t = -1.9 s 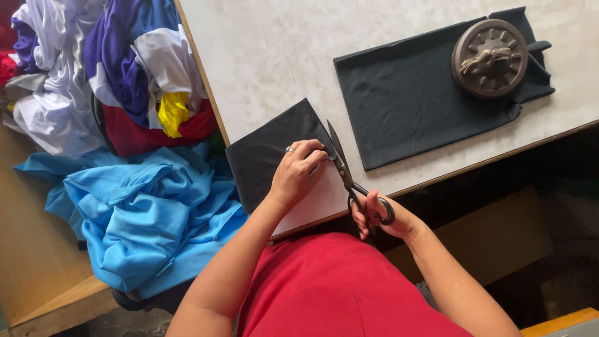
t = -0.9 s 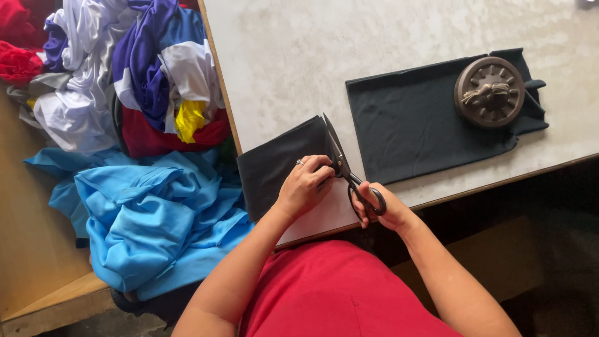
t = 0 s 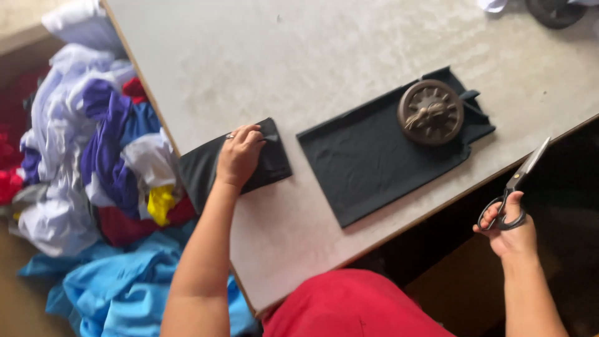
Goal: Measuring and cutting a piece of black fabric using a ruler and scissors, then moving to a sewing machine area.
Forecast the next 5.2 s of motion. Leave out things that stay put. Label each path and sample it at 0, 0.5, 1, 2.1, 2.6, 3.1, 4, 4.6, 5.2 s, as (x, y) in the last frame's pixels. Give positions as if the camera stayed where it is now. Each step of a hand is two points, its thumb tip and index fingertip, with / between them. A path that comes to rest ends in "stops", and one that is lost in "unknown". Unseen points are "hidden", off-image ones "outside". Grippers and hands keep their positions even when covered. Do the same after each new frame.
black-handled tailor scissors: (513, 185) (510, 136) (510, 124) (510, 124) (510, 124) (510, 124) (510, 124) (510, 124) (501, 141)
long black fabric strip: (234, 164) (225, 107) (320, 84) (316, 140) (327, 128) (317, 132) (319, 125) (312, 116) (312, 116)
left hand: (261, 139)/(258, 139) (185, 47)/(192, 45) (337, 102)/(351, 92) (261, 100)/(268, 90) (324, 118)/(332, 111) (311, 117)/(310, 94) (309, 115)/(312, 91) (360, 210)/(341, 168) (363, 173)/(342, 135)
right hand: (518, 188)/(494, 211) (489, 142)/(496, 159) (435, 112)/(378, 134) (393, 200)/(381, 185) (381, 214)/(386, 196) (379, 214)/(387, 193) (377, 209)/(387, 194) (437, 180)/(438, 174) (495, 170)/(500, 166)

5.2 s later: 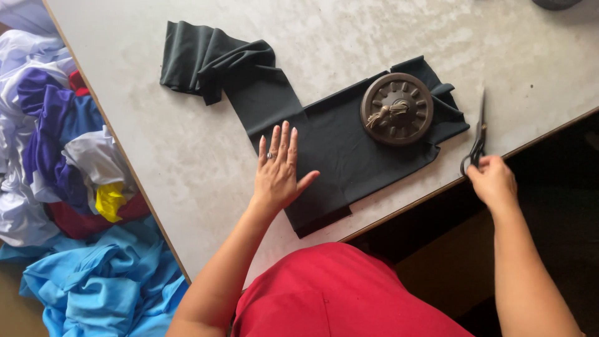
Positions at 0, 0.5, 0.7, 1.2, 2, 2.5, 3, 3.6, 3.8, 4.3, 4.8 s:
black-handled tailor scissors: (479, 139) (402, 248) (371, 238) (362, 234) (362, 235) (357, 222) (355, 218) (351, 207) (348, 198) (343, 190) (340, 181)
left hand: (319, 172)/(295, 132) (335, 207)/(314, 157) stops
right hand: (470, 169)/(478, 164) (407, 274)/(403, 283) (377, 271)/(383, 280) (364, 258)/(373, 272) (363, 261)/(375, 278) (358, 241)/(369, 263) (355, 240)/(369, 262) (348, 227)/(364, 249) (342, 216)/(359, 239) (337, 211)/(356, 232) (329, 193)/(348, 218)

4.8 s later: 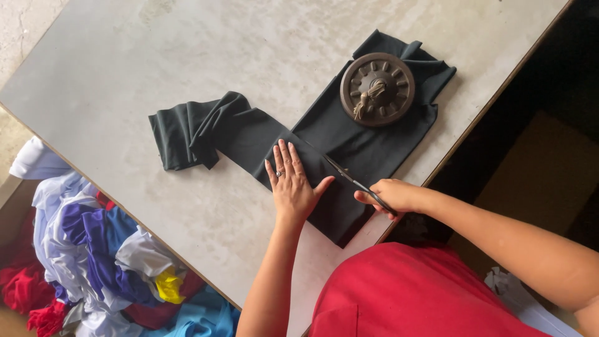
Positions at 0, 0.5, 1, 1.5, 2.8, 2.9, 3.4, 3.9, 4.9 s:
black-handled tailor scissors: (355, 183) (351, 173) (338, 162) (335, 161) (502, 94) (496, 97) (483, 80) (463, 55) (461, 71)
long black fabric strip: (253, 142) (253, 142) (253, 142) (253, 142) (257, 169) (259, 169) (236, 158) (200, 137) (200, 137)
wide black fabric piece with jagged edge: (370, 126) (370, 126) (370, 126) (370, 126) (370, 126) (370, 126) (370, 126) (369, 122) (371, 112)
round metal weight: (377, 90) (377, 90) (377, 90) (377, 90) (377, 90) (377, 90) (377, 90) (377, 90) (514, 16)
left hand: (336, 180)/(290, 145) (337, 179)/(291, 144) (337, 178)/(292, 143) (337, 178)/(291, 143) (346, 237)/(337, 236) (346, 239)/(336, 235) (211, 157)/(216, 161) (306, 129)/(283, 123) (327, 118)/(322, 117)
right hand: (352, 197)/(380, 211) (351, 190)/(380, 204) (341, 184)/(370, 194) (330, 175)/(361, 190) (488, 102)/(492, 129) (483, 102)/(489, 128) (466, 108)/(487, 116) (450, 96)/(473, 82) (506, 0)/outside

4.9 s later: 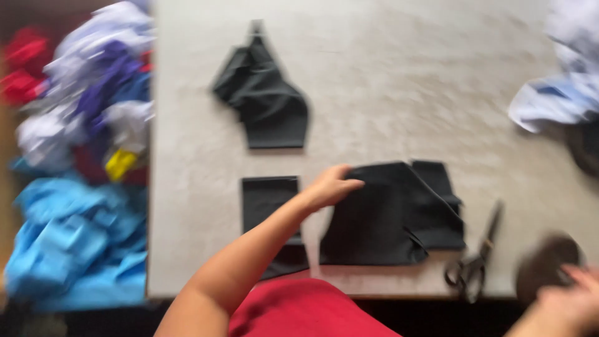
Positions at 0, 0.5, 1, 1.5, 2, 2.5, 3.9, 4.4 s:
black-handled tailor scissors: (479, 257) (479, 257) (479, 257) (479, 257) (479, 257) (479, 257) hidden outside
long black fabric strip: (264, 98) (264, 98) (264, 98) (264, 98) (256, 85) (299, 122) (147, 331) outside
wide black fabric piece with jagged edge: (391, 213) (168, 128) (62, 250) (76, 262) stops
folded black fabric rectangle: (271, 220) (271, 220) (271, 220) (271, 220) (271, 220) (271, 220) outside outside
round metal weight: (549, 269) (520, 276) (481, 286) (481, 286) (481, 286) (481, 286) hidden hidden
left hand: (359, 183)/(357, 177) (53, 165)/(15, 139) (11, 305)/(26, 290) (47, 299)/(12, 302) (155, 282)/(136, 265) (244, 283)/(223, 258) outside/(166, 334) outside

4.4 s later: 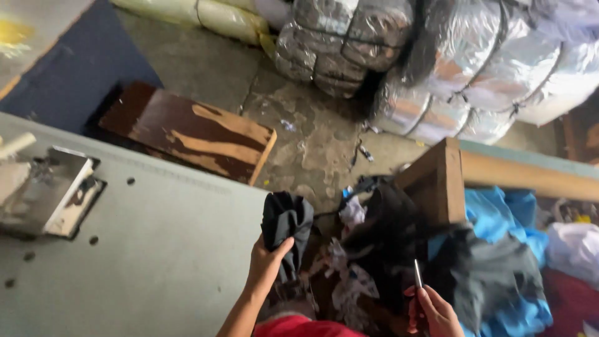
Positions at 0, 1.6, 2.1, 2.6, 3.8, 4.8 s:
black-handled tailor scissors: (419, 286) hidden hidden hidden outside outside
long black fabric strip: (285, 223) (159, 8) outside outside (34, 18) (27, 14)
folded black fabric rectangle: (286, 239) (169, 16) outside outside (44, 10) (29, 7)
left hand: (292, 239)/(286, 229) outside/(157, 25) outside/(145, 7) outside (53, 10)/(32, 16) (46, 17)/(45, 28)

